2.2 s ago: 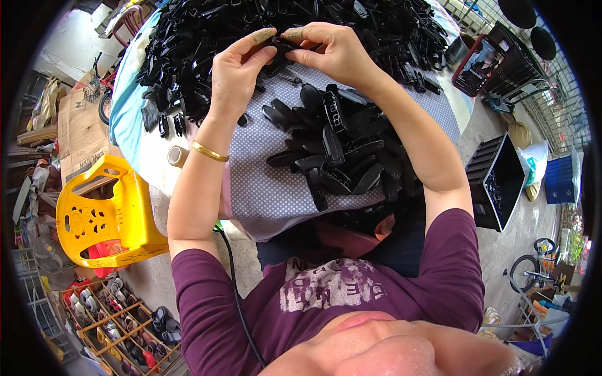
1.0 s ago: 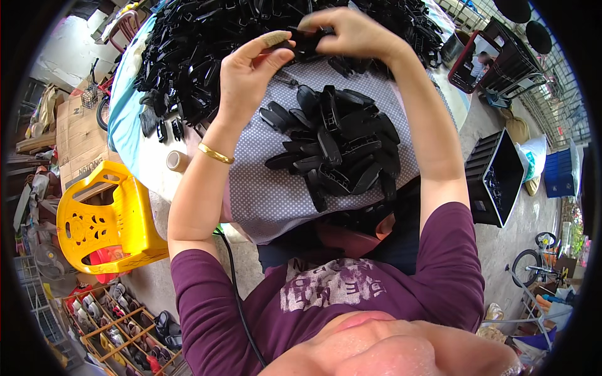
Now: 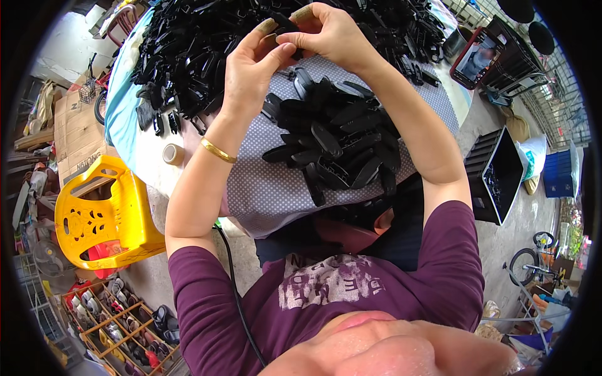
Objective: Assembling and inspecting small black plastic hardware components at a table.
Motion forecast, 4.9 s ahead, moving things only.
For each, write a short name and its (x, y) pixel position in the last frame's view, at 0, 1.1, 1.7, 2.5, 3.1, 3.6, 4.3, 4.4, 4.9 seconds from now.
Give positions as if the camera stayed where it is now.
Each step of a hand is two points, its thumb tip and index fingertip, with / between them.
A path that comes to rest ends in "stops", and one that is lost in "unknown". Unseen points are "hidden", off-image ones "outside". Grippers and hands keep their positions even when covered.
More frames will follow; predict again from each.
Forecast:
black plastic clip: (285, 26) (269, 35) (275, 43) hidden hidden hidden hidden hidden hidden
bunch of black plastic clips: (334, 136) (334, 136) (334, 136) (345, 160) (426, 196) hidden hidden hidden hidden
left hand: (288, 44)/(278, 22) (266, 41)/(267, 25) (257, 40)/(265, 25) (319, 166)/(295, 108) (421, 218)/(436, 168) (291, 216)/(297, 192) (270, 167)/(256, 138) (275, 155)/(263, 129) (258, 230)/(265, 208)
right hand: (283, 41)/(290, 25) (284, 46)/(287, 36) (272, 67)/(272, 47) (316, 133)/(299, 115) (447, 170)/(429, 153) (437, 160)/(433, 139) (395, 168)/(385, 121) (404, 160)/(392, 125) (397, 166)/(375, 146)

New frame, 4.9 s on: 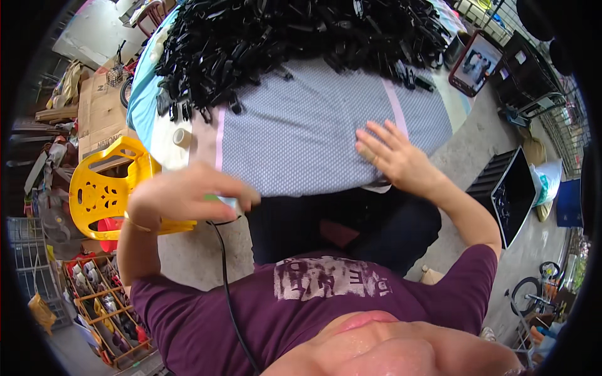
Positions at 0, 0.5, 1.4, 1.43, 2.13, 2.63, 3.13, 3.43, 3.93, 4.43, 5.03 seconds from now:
black plastic clip frame: hidden hidden hidden hidden hidden hidden (393, 103) (379, 81) (374, 81) (370, 87) hidden
black plastic clip: hidden hidden hidden hidden hidden hidden hidden (348, 97) (358, 75) (361, 79) (364, 83)
left hand: (232, 207)/(244, 191) outside (362, 33)/(361, 2) (365, 36)/(365, 6) (337, 35)/(347, 25) (325, 102)/(330, 90) (341, 114)/(352, 103) (353, 114)/(350, 95) (356, 82)/(363, 68) (355, 84)/(362, 70) (353, 78)/(363, 68)
right hand: (384, 166)/(360, 143) (344, 114)/(329, 73) (350, 57)/(359, 22) (352, 58)/(362, 24) (425, 84)/(422, 73) (360, 88)/(353, 75) (386, 98)/(380, 85) (377, 92)/(372, 84) (378, 79)/(373, 76) (372, 81)/(368, 80) (355, 102)/(363, 87)

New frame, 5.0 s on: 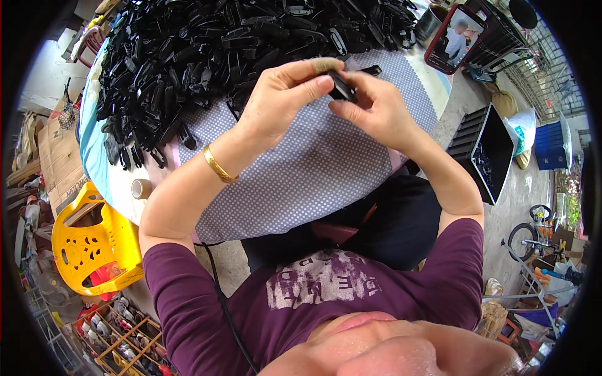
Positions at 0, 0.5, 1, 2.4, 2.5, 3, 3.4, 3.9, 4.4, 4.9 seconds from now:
black plastic clip: (341, 87) (332, 102) (346, 160) stops
black plastic clip: hidden hidden (332, 76) (335, 85) (334, 86) (333, 155) stops
black plastic clip: hidden hidden hidden hidden hidden hidden (326, 125) (291, 97) hidden hidden
left hand: (326, 83)/(337, 67) (333, 94)/(340, 81) (320, 88)/(323, 69) (323, 76)/(335, 65) (324, 78)/(334, 66) (331, 116)/(326, 85) (315, 133)/(323, 118) (286, 88)/(300, 79) (296, 98)/(293, 78) (291, 93)/(289, 73)
right hand: (331, 109)/(337, 89) (343, 119)/(337, 98) (354, 86)/(348, 69) (321, 110)/(329, 92) (323, 105)/(330, 85) (345, 80)/(342, 63) (338, 78)/(318, 70) (325, 102)/(304, 94) (333, 96)/(311, 77) (322, 84)/(311, 84)

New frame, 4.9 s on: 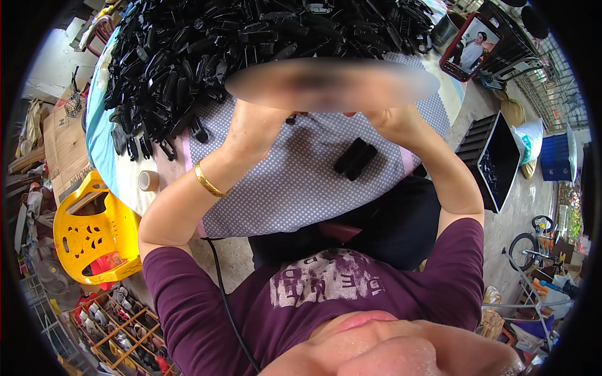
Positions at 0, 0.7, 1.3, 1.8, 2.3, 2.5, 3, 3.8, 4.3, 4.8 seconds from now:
black plastic clip: hidden (324, 97) (330, 130) (297, 142) stops
left hand: (310, 92)/(308, 72) (308, 92)/(314, 68) (300, 145)/(303, 81) (228, 107)/(177, 65) (298, 58)/(265, 11) (295, 55)/(277, 8) (285, 60)/(276, 26) (317, 73)/(321, 52) (319, 76)/(322, 57) (316, 65)/(324, 54)
right hand: (343, 85)/(330, 84) (321, 111)/(321, 87) (326, 147)/(323, 123) (289, 115)/(274, 93) (345, 75)/(342, 51) (338, 77)/(332, 58) (338, 91)/(319, 86) (350, 69)/(336, 55) (347, 69)/(337, 56) (330, 81)/(336, 66)

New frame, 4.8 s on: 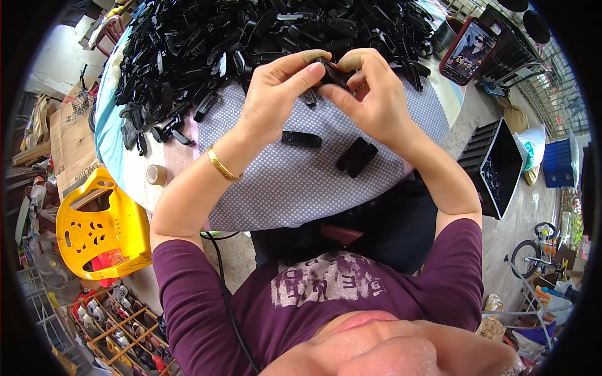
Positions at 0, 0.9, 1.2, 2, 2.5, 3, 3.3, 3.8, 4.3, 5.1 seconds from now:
black plastic clip: (332, 75) (331, 152) stops
black plastic clip: hidden hidden hidden (315, 61) (323, 64) (325, 76) (309, 100) (322, 182) stops
black plastic clip: hidden hidden hidden hidden hidden hidden hidden hidden (300, 69) (326, 73)
left hand: (319, 68)/(327, 58) (286, 90)/(284, 77) (261, 85)/(266, 75) (295, 64)/(311, 45) (315, 71)/(317, 54) (317, 70)/(326, 54) (312, 95)/(323, 80) (280, 119)/(289, 105) (295, 86)/(298, 66) (319, 80)/(318, 61)
right hand: (333, 83)/(338, 69) (331, 109)/(314, 95) (327, 110)/(323, 101) (330, 82)/(322, 57) (331, 79)/(328, 51) (318, 100)/(319, 76) (322, 105)/(310, 92) (327, 112)/(308, 96) (311, 108)/(306, 78) (337, 69)/(328, 48)

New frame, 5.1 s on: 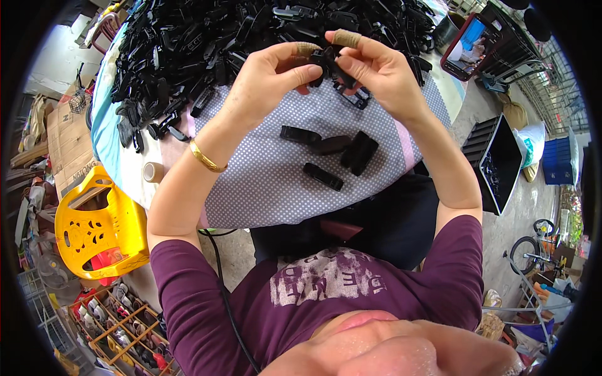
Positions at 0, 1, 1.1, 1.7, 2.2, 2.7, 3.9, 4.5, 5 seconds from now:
black plastic clip: (326, 66) (326, 69) (319, 79) (328, 163) stops
black plastic clip: hidden hidden hidden (303, 81) (323, 61) (326, 61) (328, 71) (340, 128) (340, 128)
left hand: (319, 74)/(318, 54) (311, 61)/(323, 45) (312, 75)/(324, 55) (295, 86)/(300, 74) (313, 67)/(311, 48) (315, 66)/(311, 44) (317, 65)/(326, 50) (308, 99)/(313, 77) (292, 80)/(298, 62)
right hand: (338, 62)/(328, 41) (323, 88)/(327, 71) (330, 99)/(333, 77) (346, 82)/(343, 66) (341, 56)/(324, 52) (341, 58)/(326, 55) (320, 93)/(326, 80) (327, 91)/(326, 68) (341, 70)/(334, 62)

